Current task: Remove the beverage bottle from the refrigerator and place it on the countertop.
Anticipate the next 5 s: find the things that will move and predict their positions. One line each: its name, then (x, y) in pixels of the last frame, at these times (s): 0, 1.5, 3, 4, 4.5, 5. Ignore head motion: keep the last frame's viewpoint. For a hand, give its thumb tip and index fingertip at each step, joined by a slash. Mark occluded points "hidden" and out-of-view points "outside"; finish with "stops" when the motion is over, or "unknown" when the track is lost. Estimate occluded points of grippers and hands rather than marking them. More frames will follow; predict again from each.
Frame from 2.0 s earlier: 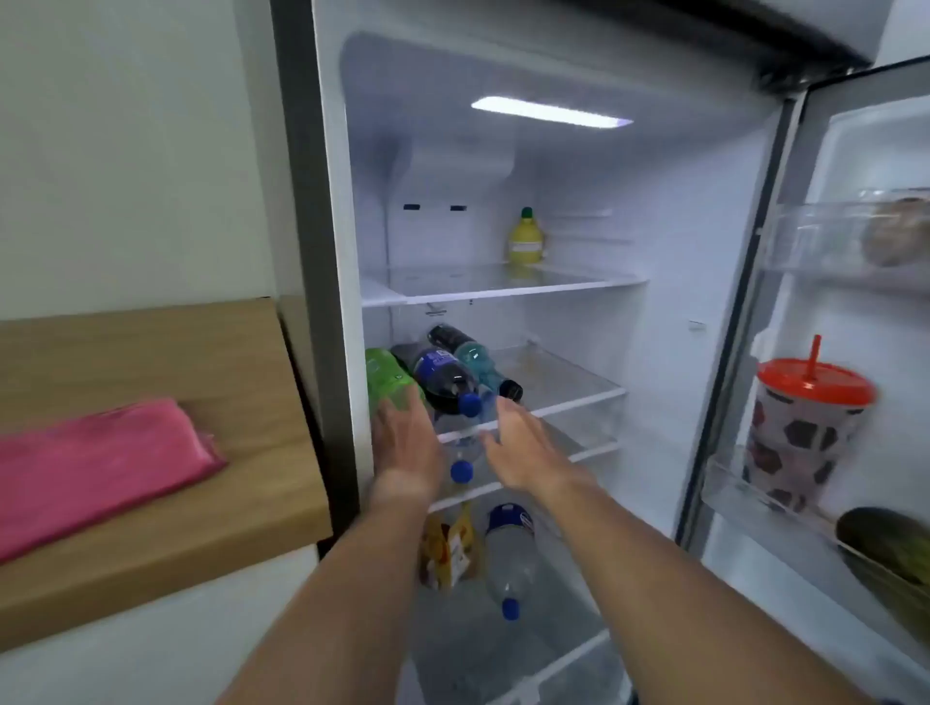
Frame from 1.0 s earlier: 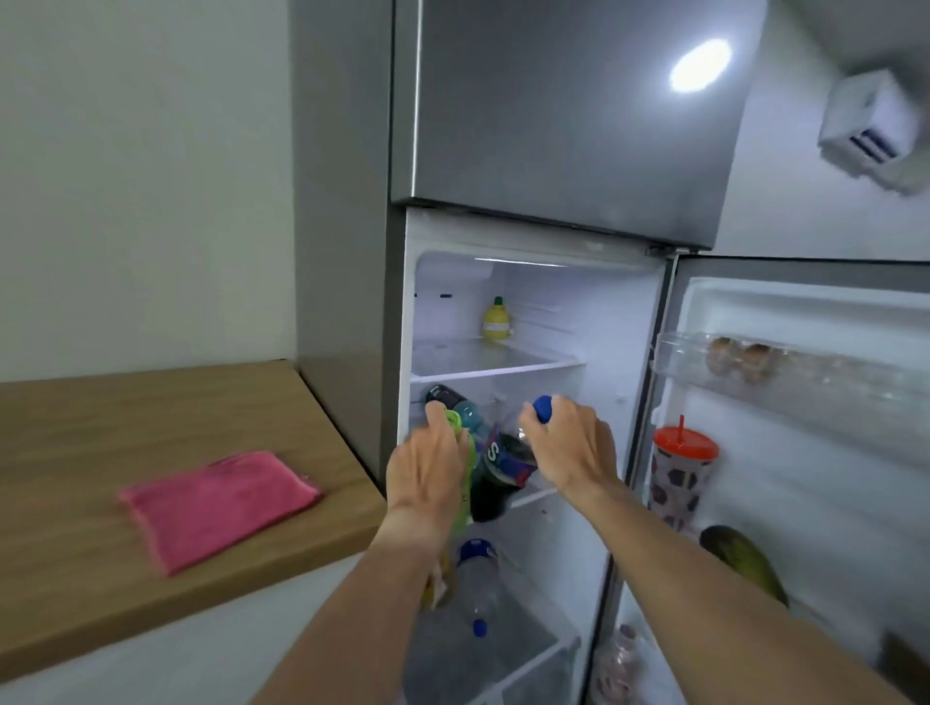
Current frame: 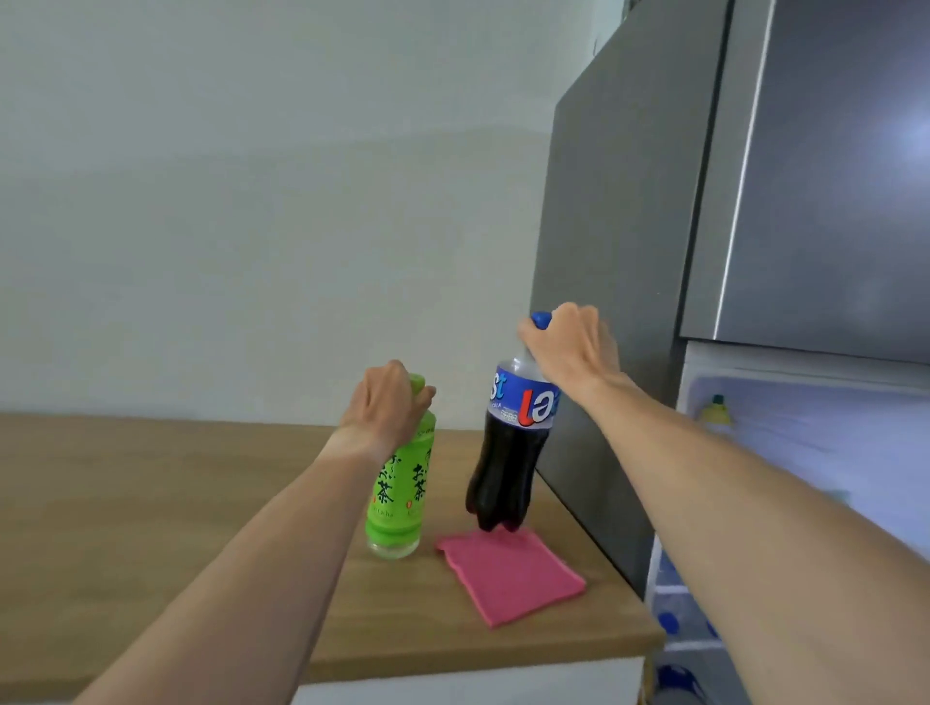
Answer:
cola bottle with blue cap: (516, 426) (443, 434) stops
black-label bottle of blue syrup: (718, 531) (718, 531) (730, 530) (738, 481) (564, 475) (529, 450)
left hand: (430, 383)/(401, 389) (700, 563)/(701, 567) (694, 597)/(673, 567) (629, 515)/(602, 491) (509, 531)/(488, 517) (500, 550)/(480, 517)
right hand: (533, 318)/(551, 345) (774, 600)/(791, 616) (756, 527)/(766, 531) (750, 322)/(812, 341) (561, 358)/(587, 373) (532, 352)/(548, 363)

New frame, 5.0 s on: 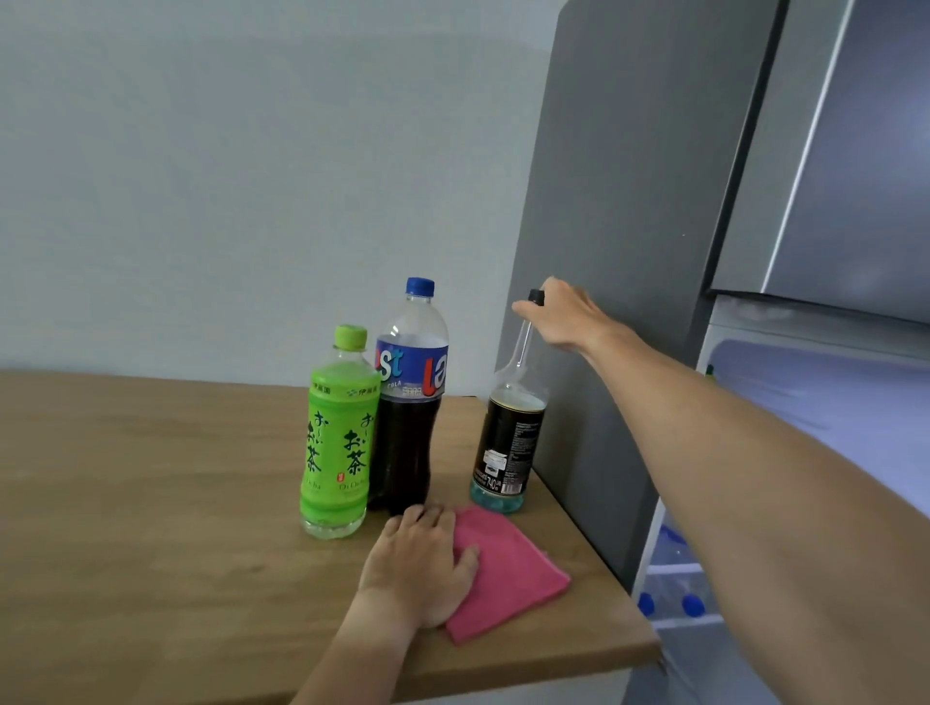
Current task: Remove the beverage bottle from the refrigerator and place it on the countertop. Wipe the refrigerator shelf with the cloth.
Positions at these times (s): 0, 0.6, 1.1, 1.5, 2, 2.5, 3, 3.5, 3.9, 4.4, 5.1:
black-label bottle of blue syrup: (511, 422) (483, 416) (488, 413) (488, 413) (488, 413) (488, 413) (488, 413) hidden hidden hidden hidden
pink cloth: (494, 570) (494, 570) (494, 570) (484, 582) (514, 624) (660, 666) (737, 650) (687, 544) (628, 525) (632, 502) (658, 490)
left hand: (474, 540)/(452, 498) (474, 544)/(447, 504) (473, 551)/(451, 503) (482, 595)/(465, 541) (502, 700)/(512, 586) outside/(633, 656) (702, 611)/(701, 605) (671, 547)/(660, 531) (606, 522)/(576, 505) (602, 509)/(581, 498) (598, 502)/(577, 483)
right hand: (523, 305)/(540, 318) (497, 330)/(506, 267) (488, 516)/(502, 446) (505, 597)/(509, 542) (577, 660)/(540, 604) outside/(673, 669) (785, 651)/(779, 664) (706, 532)/(702, 543) (623, 524)/(622, 500) (621, 497)/(617, 481) (641, 495)/(629, 471)

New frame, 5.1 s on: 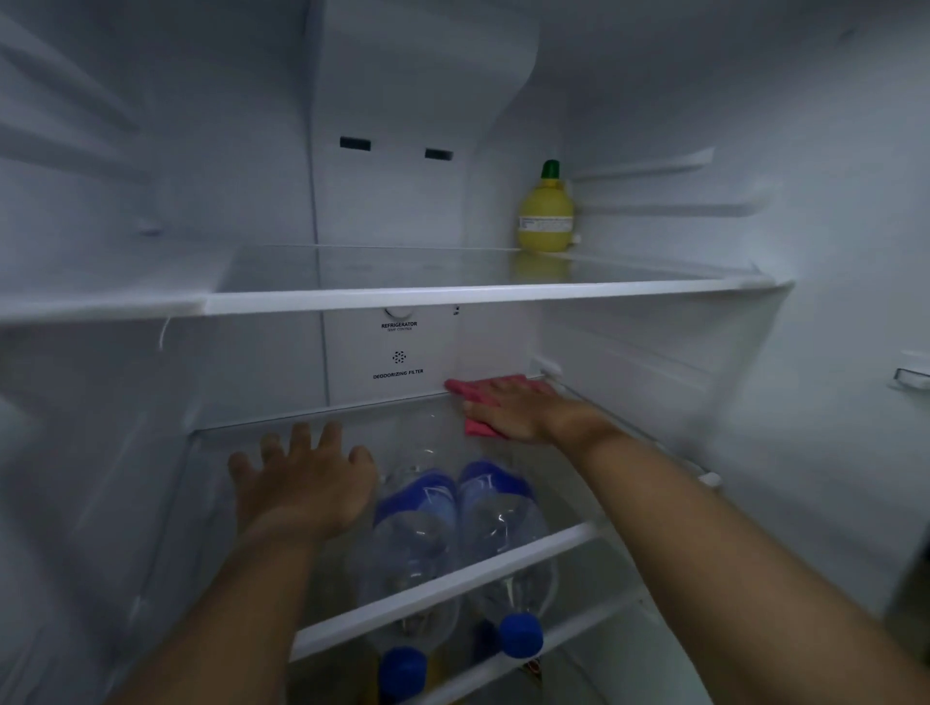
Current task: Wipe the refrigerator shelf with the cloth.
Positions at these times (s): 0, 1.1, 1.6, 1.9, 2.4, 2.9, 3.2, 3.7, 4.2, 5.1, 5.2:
pink cloth: (494, 400) (477, 424) (590, 436) (562, 471) (523, 427) (530, 459) (478, 465) (495, 480) (587, 483) (535, 398) (549, 408)
right hand: (455, 414)/(450, 377) (444, 428)/(435, 395) (540, 445)/(560, 411) (503, 482)/(519, 431) (477, 429)/(481, 395) (464, 471)/(488, 419) (433, 488)/(438, 434) (436, 504)/(446, 443) (543, 482)/(545, 433) (507, 403)/(508, 373) (516, 411)/(523, 384)

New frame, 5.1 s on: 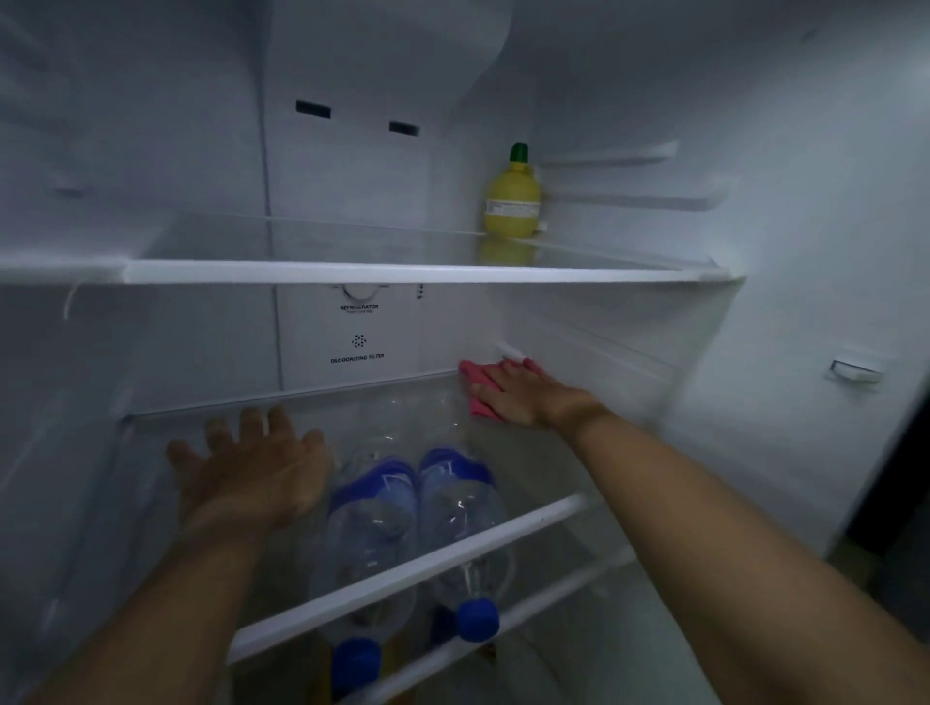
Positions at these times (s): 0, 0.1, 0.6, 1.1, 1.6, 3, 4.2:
pink cloth: (498, 385) (512, 395) (451, 518) (603, 468) (344, 404) (415, 413) (392, 488)
left hand: (311, 430)/(276, 405) (309, 431)/(273, 407) (287, 467)/(257, 457) (228, 536)/(188, 521) (246, 523)/(183, 484) (235, 523)/(187, 511) (245, 508)/(185, 484)
right hand: (471, 390)/(472, 359) (479, 398)/(486, 371) (379, 545)/(392, 473) (547, 456)/(552, 420) (292, 417)/(301, 382) (377, 424)/(381, 388) (332, 502)/(330, 447)

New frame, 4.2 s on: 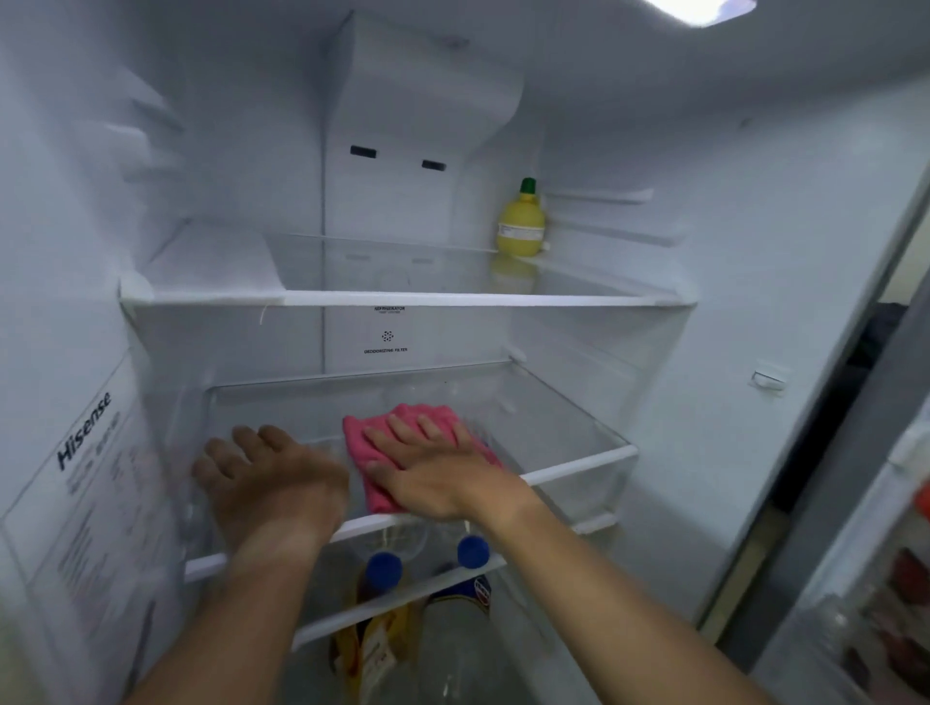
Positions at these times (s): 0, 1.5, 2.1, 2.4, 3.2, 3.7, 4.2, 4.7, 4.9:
pink cloth: (411, 451) (445, 413) (543, 476) (446, 469) (402, 450) (381, 388) (551, 417) (428, 472) (377, 488)
left hand: (307, 455)/(260, 437) (305, 453)/(252, 436) (312, 450)/(255, 428) (310, 455)/(258, 442) (306, 447)/(258, 441) (304, 452)/(254, 446) (301, 445)/(249, 429) (290, 507)/(258, 475) (276, 516)/(255, 482)
right hand: (369, 456)/(365, 417) (411, 412)/(414, 386) (506, 456)/(502, 427) (400, 464)/(399, 429) (346, 461)/(352, 415) (344, 392)/(340, 364) (501, 421)/(506, 391) (374, 477)/(371, 432) (325, 498)/(308, 456)

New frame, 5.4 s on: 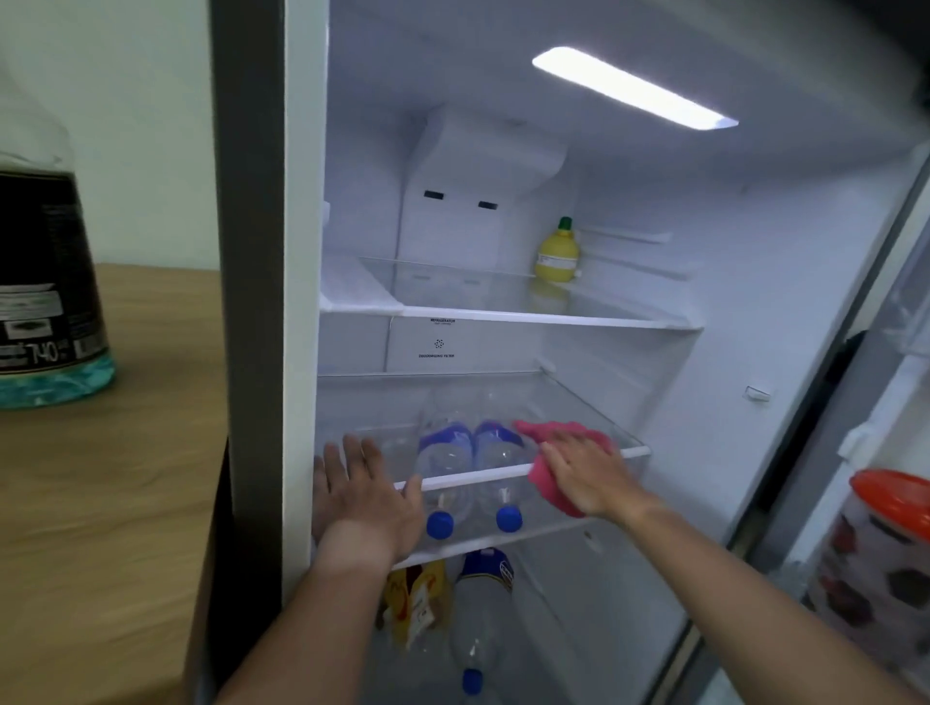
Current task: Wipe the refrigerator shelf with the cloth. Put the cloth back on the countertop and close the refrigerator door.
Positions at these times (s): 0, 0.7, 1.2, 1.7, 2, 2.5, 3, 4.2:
pink cloth: (564, 458) (540, 428) (576, 412) (569, 467) (470, 505) (460, 698) outside outside
left hand: (411, 468)/(365, 426) (420, 471)/(380, 429) (417, 466)/(382, 436) (419, 466)/(380, 440) (417, 526)/(401, 453) (418, 571)/(419, 558) (449, 656)/(369, 637) outside
right hand: (550, 443)/(525, 427) (508, 424)/(501, 395) (537, 404)/(549, 407) (547, 450)/(538, 442) (469, 476)/(442, 456) (444, 549)/(398, 592) (492, 669)/(474, 659) (49, 490)/(77, 438)

